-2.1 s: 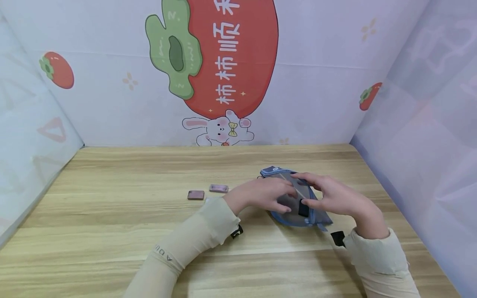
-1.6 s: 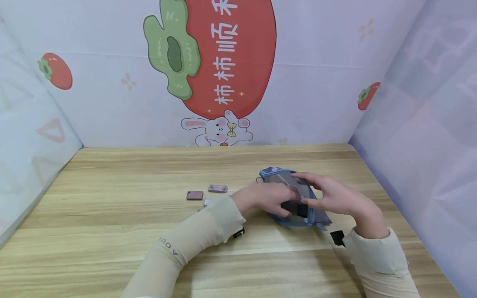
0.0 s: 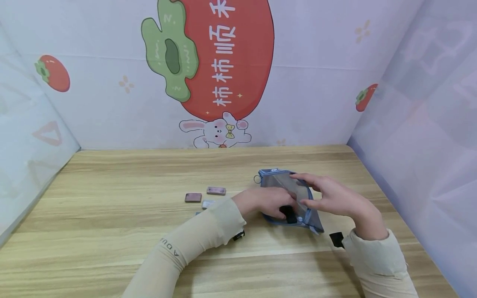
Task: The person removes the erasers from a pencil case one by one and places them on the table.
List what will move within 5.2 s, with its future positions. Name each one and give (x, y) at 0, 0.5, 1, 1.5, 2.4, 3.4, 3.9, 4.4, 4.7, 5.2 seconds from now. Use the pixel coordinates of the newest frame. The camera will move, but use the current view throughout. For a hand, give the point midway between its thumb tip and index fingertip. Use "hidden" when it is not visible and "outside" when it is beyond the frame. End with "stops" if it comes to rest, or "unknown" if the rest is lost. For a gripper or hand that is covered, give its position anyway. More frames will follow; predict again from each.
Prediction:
black eraser: (288, 214) (287, 214) (287, 213) (287, 213) (282, 212) (272, 211) (269, 211) (261, 209) (255, 209) (246, 213)
left hand: (293, 217) (290, 218) (290, 218) (290, 219) (286, 216) (276, 216) (272, 215) (265, 213) (258, 213) (247, 216)

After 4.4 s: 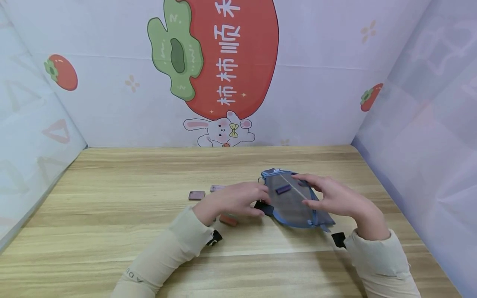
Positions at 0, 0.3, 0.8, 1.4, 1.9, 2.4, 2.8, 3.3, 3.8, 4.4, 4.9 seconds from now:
black eraser: (265, 208) (258, 207) (249, 211) (236, 214) (231, 218) (227, 223) (227, 230) (228, 235) stops
left hand: (268, 212) (262, 211) (251, 214) (238, 219) (232, 223) (229, 228) (230, 236) (229, 241) stops

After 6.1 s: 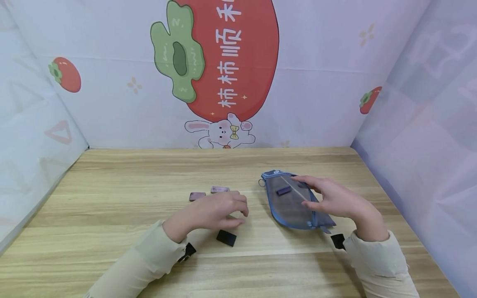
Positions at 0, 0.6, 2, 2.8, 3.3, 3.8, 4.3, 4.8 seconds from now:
left hand: (244, 222) (262, 207) (284, 200) (288, 203) (287, 205) (284, 202) (282, 204) (288, 200)

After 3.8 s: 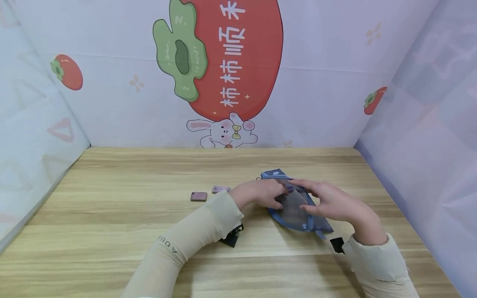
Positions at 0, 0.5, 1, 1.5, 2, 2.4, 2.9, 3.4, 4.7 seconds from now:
green and purple eraser: hidden (288, 197) (287, 197) (287, 200) (286, 201) (286, 203) (285, 205) (283, 206) (270, 202)
left hand: (286, 203) (284, 205) (290, 202) (292, 201) (290, 203) (289, 206) (288, 207) (288, 208) (273, 205)

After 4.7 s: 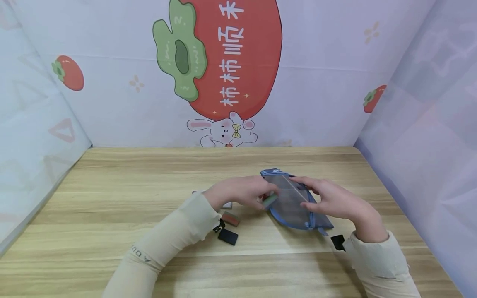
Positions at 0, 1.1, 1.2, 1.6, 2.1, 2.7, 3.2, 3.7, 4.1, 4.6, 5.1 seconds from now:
green and purple eraser: (270, 200) (248, 203) (246, 203) (234, 200) (224, 201) (208, 201) (198, 201) (195, 205) (194, 206) (193, 207) (190, 208)
left hand: (273, 203) (250, 207) (247, 207) (236, 203) (225, 203) (208, 202) (199, 203) (196, 205) (195, 206) (195, 207) (190, 208)
right hand: (297, 193) (296, 193) (296, 193) (296, 193) (296, 193) (295, 193) (294, 195) (292, 197) (292, 201) (291, 206) (289, 210)

